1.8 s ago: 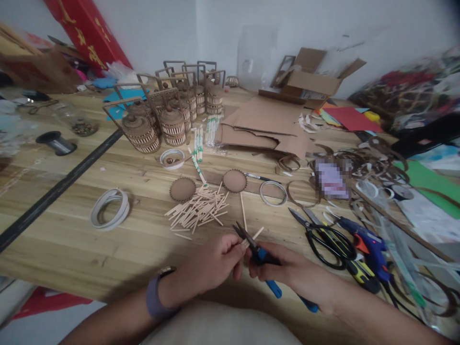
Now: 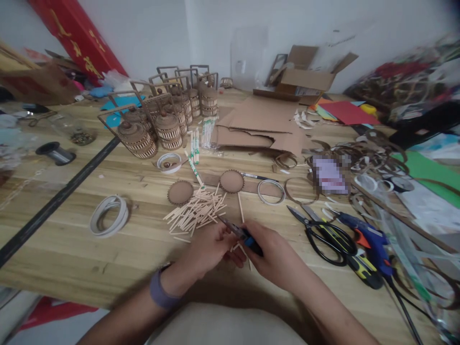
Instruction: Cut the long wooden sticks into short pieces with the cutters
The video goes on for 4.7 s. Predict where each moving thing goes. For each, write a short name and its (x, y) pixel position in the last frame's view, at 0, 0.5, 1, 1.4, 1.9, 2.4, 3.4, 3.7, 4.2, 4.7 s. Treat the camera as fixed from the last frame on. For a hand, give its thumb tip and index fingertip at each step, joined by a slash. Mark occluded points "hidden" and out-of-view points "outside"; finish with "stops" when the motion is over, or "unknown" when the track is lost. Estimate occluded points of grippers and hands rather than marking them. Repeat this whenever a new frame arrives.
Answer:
blue-handled pliers: (248, 240) (257, 223) (247, 225) (259, 222) (258, 218) (253, 231) (268, 243) (265, 253) (257, 254) (258, 253)
short wooden stick: (236, 246) (231, 238) hidden hidden hidden hidden hidden hidden hidden hidden
long wooden stick: (244, 222) (244, 222) (244, 215) (254, 221) (238, 207) (213, 195) (215, 193) (238, 208) (243, 220) (244, 222)
left hand: (247, 233)/(242, 242) (240, 231)/(235, 245) (206, 216)/(210, 212) (228, 226)/(231, 233) (246, 229)/(245, 240) (232, 217)/(231, 228) (234, 219)/(234, 229) (245, 236)/(244, 248) (250, 245)/(250, 266) (248, 247)/(252, 268)
right hand: (247, 245)/(241, 245) (246, 231)/(246, 226) (258, 233)/(251, 229) (256, 229)/(252, 229) (242, 224)/(244, 214) (233, 243)/(240, 229) (259, 260)/(250, 246) (271, 276)/(254, 261) (268, 280)/(249, 264) (264, 278)/(251, 269)

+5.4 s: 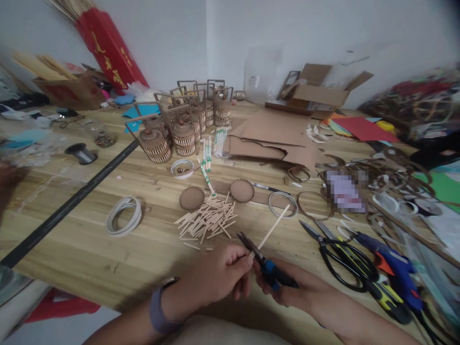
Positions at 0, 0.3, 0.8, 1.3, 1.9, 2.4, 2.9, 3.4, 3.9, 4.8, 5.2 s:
blue-handled pliers: (270, 270) (271, 268) (269, 271) (269, 270) (268, 247) (254, 233) (261, 244) (264, 241) (261, 249) (267, 267) (267, 268)
long wooden stick: (268, 236) (272, 232) (270, 234) (270, 235) (281, 220) (280, 229) (269, 232) (243, 227) (240, 224) (257, 240) (261, 241)
left hand: (260, 254)/(258, 278) (257, 255)/(256, 274) (257, 254)/(256, 274) (256, 255)/(254, 275) (236, 245)/(235, 262) (232, 246)/(236, 252) (253, 238)/(247, 253) (251, 239)/(247, 252) (247, 235)/(248, 242) (259, 255)/(256, 275) (258, 257)/(255, 274)
right hand: (277, 298)/(260, 284) (272, 293)/(261, 279) (276, 301)/(257, 280) (267, 295)/(258, 281) (265, 248)/(257, 237) (256, 236)/(255, 233) (256, 245)/(252, 242) (247, 245)/(247, 227) (246, 256)/(246, 240) (265, 287)/(254, 281) (263, 285)/(258, 280)

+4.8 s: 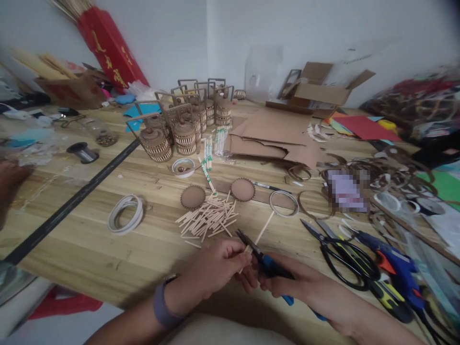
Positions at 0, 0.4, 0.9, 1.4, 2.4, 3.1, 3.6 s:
blue-handled pliers: (268, 265) (268, 266) (268, 265) (268, 265) (272, 241) (264, 226) (259, 245)
long wooden stick: (259, 238) (262, 238) (263, 239) (264, 238) (249, 235) (251, 228) (245, 253)
left hand: (261, 253)/(258, 272) (259, 254)/(256, 272) (256, 250)/(252, 273) (254, 252)/(250, 271) (235, 242)/(236, 254) (237, 235)/(236, 248) (259, 243)/(253, 256)
right hand: (267, 284)/(256, 278) (264, 283)/(259, 278) (266, 287)/(255, 276) (264, 286)/(254, 276) (267, 242)/(262, 233) (257, 228)/(258, 231) (254, 250)/(242, 237)

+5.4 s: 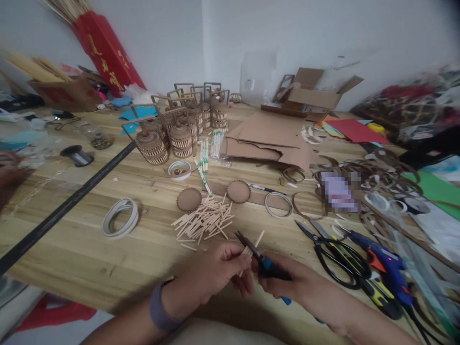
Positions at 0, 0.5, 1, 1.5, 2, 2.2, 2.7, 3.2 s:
blue-handled pliers: (267, 266) (266, 269) (265, 269) (264, 269) (264, 267) (272, 264) (280, 251) (289, 252)
long wooden stick: (255, 246) (256, 248) (256, 245) (256, 246) (255, 245) (241, 232) (250, 246) hidden
left hand: (260, 252)/(255, 272) (256, 253)/(249, 271) (251, 251)/(246, 274) (248, 251)/(246, 273) (248, 248)/(249, 269) (237, 236)/(238, 254) (236, 252)/(233, 269) (227, 248)/(231, 255)
right hand: (261, 285)/(253, 281) (259, 288)/(250, 278) (259, 289)/(255, 281) (260, 289)/(247, 275) (258, 286)/(251, 277) (265, 269)/(258, 262) (267, 257)/(269, 234) (258, 242)/(259, 255)

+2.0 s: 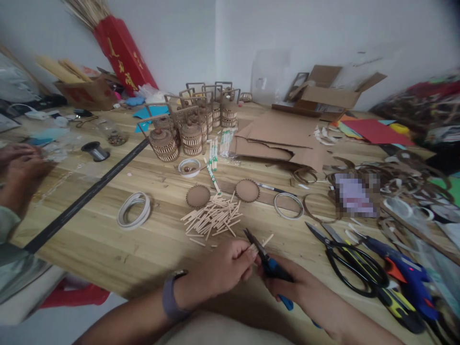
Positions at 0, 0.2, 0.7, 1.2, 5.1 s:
blue-handled pliers: (272, 266) (280, 264) (289, 251) (294, 248) (294, 248)
long wooden stick: (264, 244) (249, 230) (258, 245) hidden hidden
left hand: (257, 247)/(256, 267) (245, 234)/(246, 252) (244, 250)/(240, 267) (235, 246)/(238, 253) (226, 249)/(239, 243)
right hand: (266, 285)/(258, 276) (273, 269)/(266, 262) (276, 257)/(278, 235) (266, 242)/(266, 255) unknown

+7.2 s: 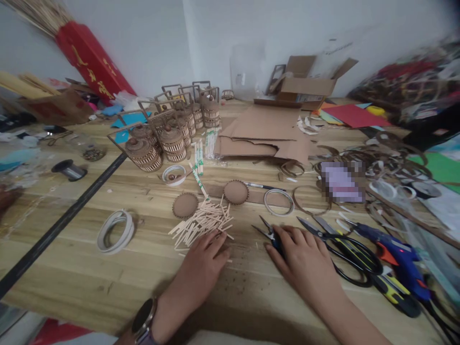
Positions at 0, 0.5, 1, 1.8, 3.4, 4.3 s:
green and white chopstick packet: (198, 181) (198, 181) (194, 176) (275, 253) hidden hidden
long wooden chopstick: hidden hidden hidden hidden (207, 245) (248, 254)
long wooden chopstick: hidden hidden hidden hidden (208, 245) (262, 232)
left hand: (223, 257)/(229, 249) (205, 208)/(207, 208) (203, 188)/(203, 196) (239, 275)/(243, 290) (189, 208)/(191, 213) (242, 242)/(247, 248)
right hand: (272, 241)/(274, 227) (280, 252)/(277, 231) (277, 238)/(277, 222) (299, 213)/(283, 226) unknown

